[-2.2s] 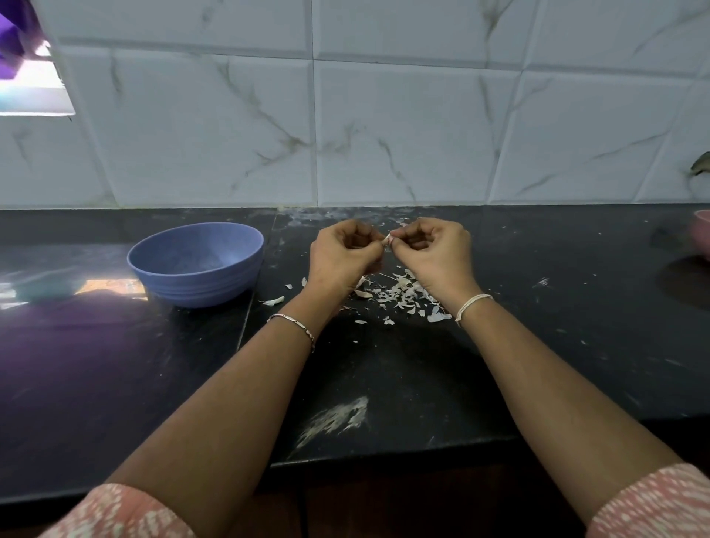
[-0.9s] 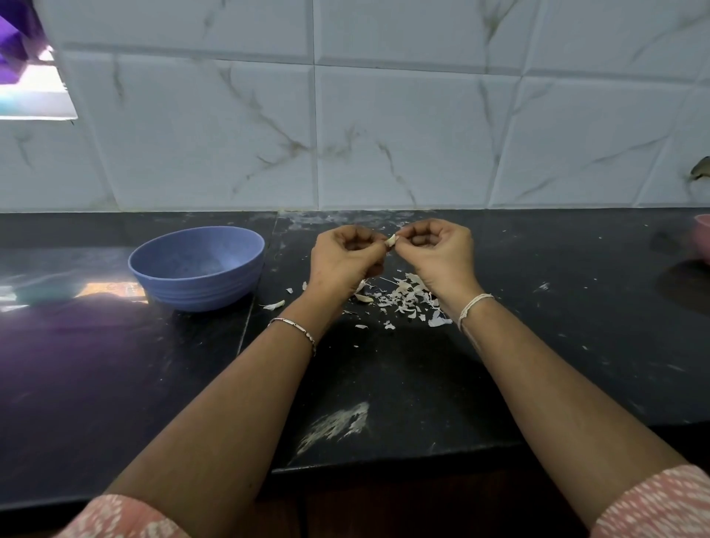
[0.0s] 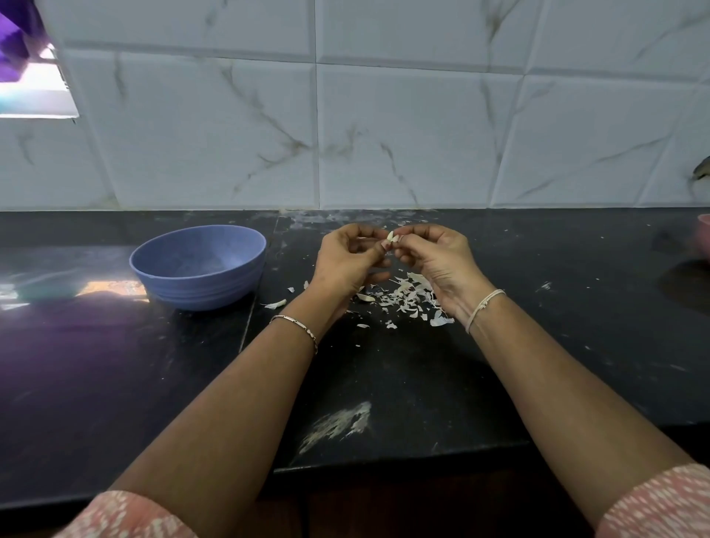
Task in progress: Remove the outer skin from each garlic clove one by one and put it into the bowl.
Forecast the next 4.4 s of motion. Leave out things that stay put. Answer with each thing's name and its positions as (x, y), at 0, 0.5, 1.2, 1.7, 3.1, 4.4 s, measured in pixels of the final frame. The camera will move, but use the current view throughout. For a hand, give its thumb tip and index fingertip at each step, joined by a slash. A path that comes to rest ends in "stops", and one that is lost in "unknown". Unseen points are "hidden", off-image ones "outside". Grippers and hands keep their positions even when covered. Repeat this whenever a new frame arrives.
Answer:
left hand: (389, 246)/(386, 239) (391, 245)/(390, 238) (387, 253)/(392, 237) (385, 253)/(394, 247) (226, 239)/(234, 244) (280, 283)/(288, 276)
right hand: (391, 243)/(394, 237) (394, 238)/(395, 244) (394, 251)/(396, 253) (403, 255)/(401, 258) (303, 283)/(294, 281) (306, 286)/(317, 289)

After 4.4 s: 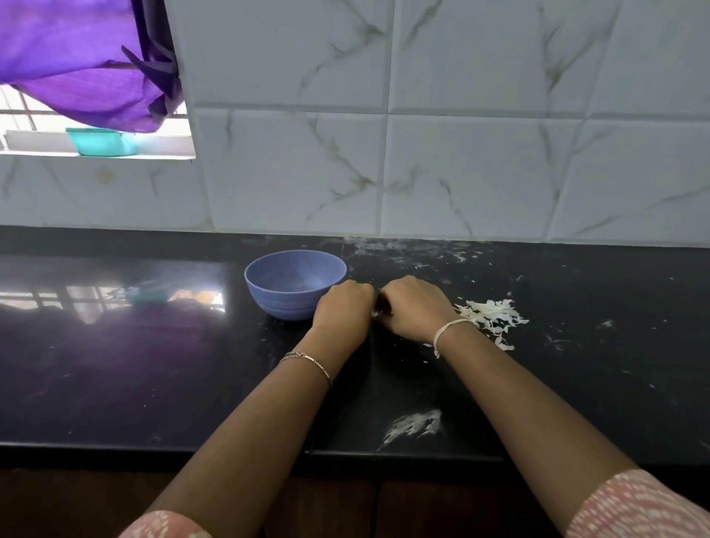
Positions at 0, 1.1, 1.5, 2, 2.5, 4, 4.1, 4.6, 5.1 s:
small garlic clove: hidden (411, 294) (420, 273) (422, 269) (406, 337) (425, 306) (424, 278) (426, 286) (427, 293)
left hand: (356, 302)/(362, 297) (403, 294)/(401, 292) (409, 298)/(408, 305) (392, 309)/(400, 306) (387, 304)/(394, 298) (389, 303)/(406, 298) (389, 294)/(402, 288) (388, 290)/(393, 280) (423, 301)/(421, 280)
right hand: (378, 306)/(387, 310) (418, 292)/(405, 287) (418, 277)/(415, 276) (427, 268)/(430, 265) (405, 341)/(412, 339) (429, 310)/(424, 306) (432, 278)/(431, 274) (417, 329)/(414, 330) (426, 286)/(429, 297)

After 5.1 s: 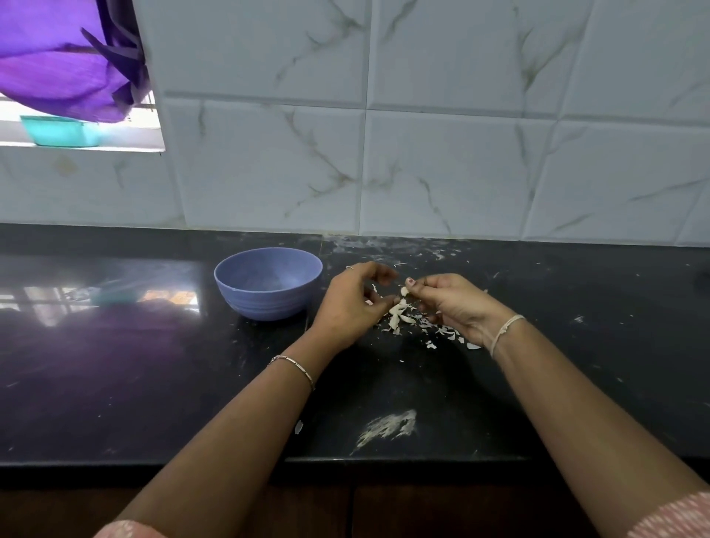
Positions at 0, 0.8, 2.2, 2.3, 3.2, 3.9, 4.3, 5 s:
small garlic clove: (404, 292) (426, 273) (429, 276) (428, 276) (424, 273) (429, 275) stops
left hand: (399, 300)/(397, 278) (427, 274)/(423, 271) (429, 281)/(430, 277) (427, 280)/(429, 277) (425, 279)/(434, 266) (436, 277)/(431, 270) (430, 278)/(429, 275) (425, 282)/(433, 276)
right hand: (403, 284)/(405, 295) (433, 265)/(431, 274) (427, 278)/(433, 280) (425, 277)/(432, 279) (440, 293)/(447, 294) (437, 274)/(434, 279) (440, 271)/(435, 274) (448, 281)/(442, 284)

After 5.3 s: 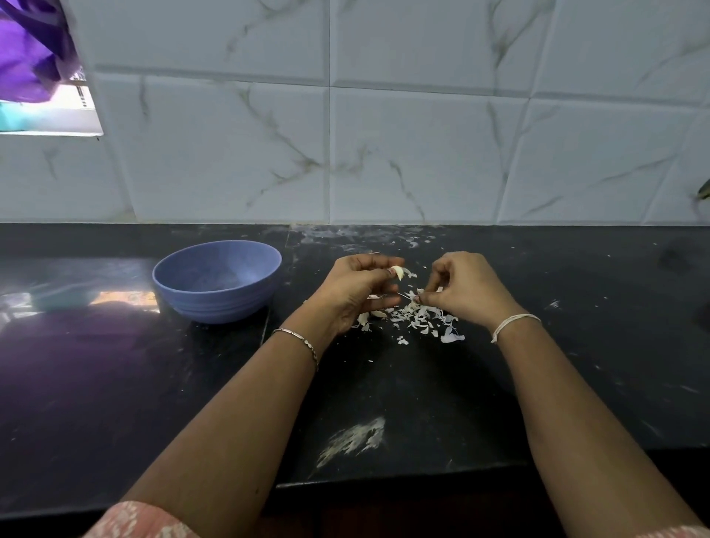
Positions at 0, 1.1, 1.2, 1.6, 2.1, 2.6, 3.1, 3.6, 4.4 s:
right hand: (417, 298)/(428, 298) (409, 273)/(410, 274) (407, 275)/(408, 274) (434, 264)/(436, 269) (416, 255)/(410, 259) (411, 266)/(407, 260) (415, 267)/(409, 264) (401, 277)/(402, 272) (402, 275)/(404, 271)

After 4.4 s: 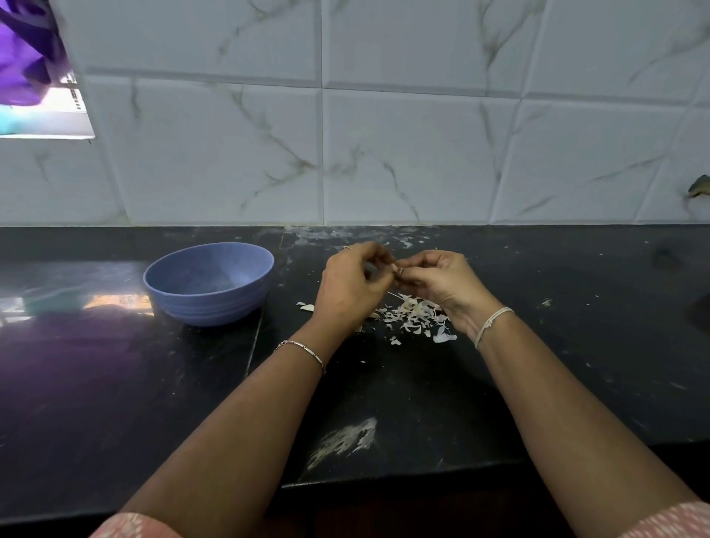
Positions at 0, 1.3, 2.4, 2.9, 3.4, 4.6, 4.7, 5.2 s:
small garlic clove: hidden hidden hidden hidden hidden hidden (336, 288) (352, 268)
left hand: (389, 270)/(394, 264) (398, 274)/(395, 269) (390, 262)/(389, 257) (269, 237)/(270, 235) (241, 251)/(251, 255) (323, 299)/(320, 297) (332, 293)/(326, 295) (349, 276)/(356, 287)
right hand: (394, 275)/(396, 271) (394, 272)/(395, 267) (408, 268)/(405, 260) (371, 282)/(372, 281) (313, 302)/(320, 298) (336, 299)/(331, 296) (341, 291)/(334, 290) (351, 266)/(347, 263)

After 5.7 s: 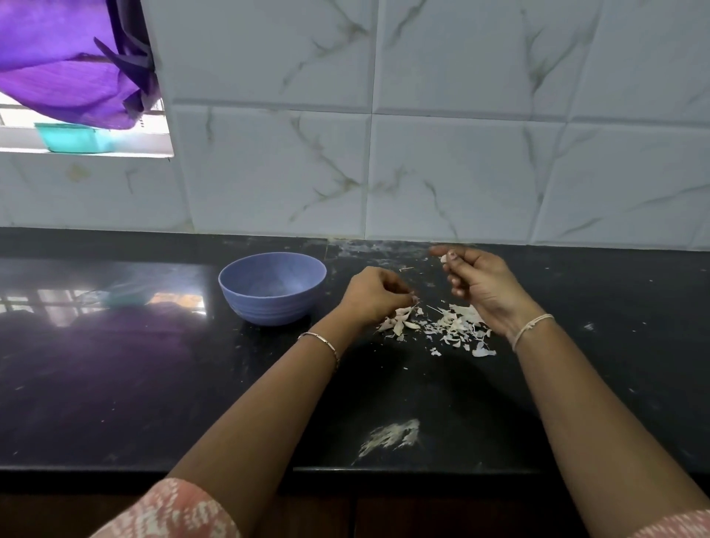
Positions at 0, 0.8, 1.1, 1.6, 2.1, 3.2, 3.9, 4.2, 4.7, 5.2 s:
small garlic clove: (445, 258) (446, 296) (439, 301) (441, 302) (411, 332) (430, 280) (442, 276) (439, 282) stops
left hand: (413, 299)/(409, 298) (423, 311)/(423, 306) (392, 312)/(406, 305) (405, 298)/(429, 300) (385, 279)/(390, 269) (438, 289)/(431, 274) (437, 280)/(437, 276) (434, 283)/(439, 278) (436, 282)/(439, 277) (440, 287)/(441, 284)
right hand: (444, 258)/(431, 252) (452, 297)/(451, 294) (440, 305)/(443, 300) (441, 305)/(446, 303) (421, 328)/(418, 328) (428, 276)/(428, 289) (440, 277)/(444, 280) (440, 283)/(441, 286) (442, 283)/(443, 288) (442, 287)/(442, 282)

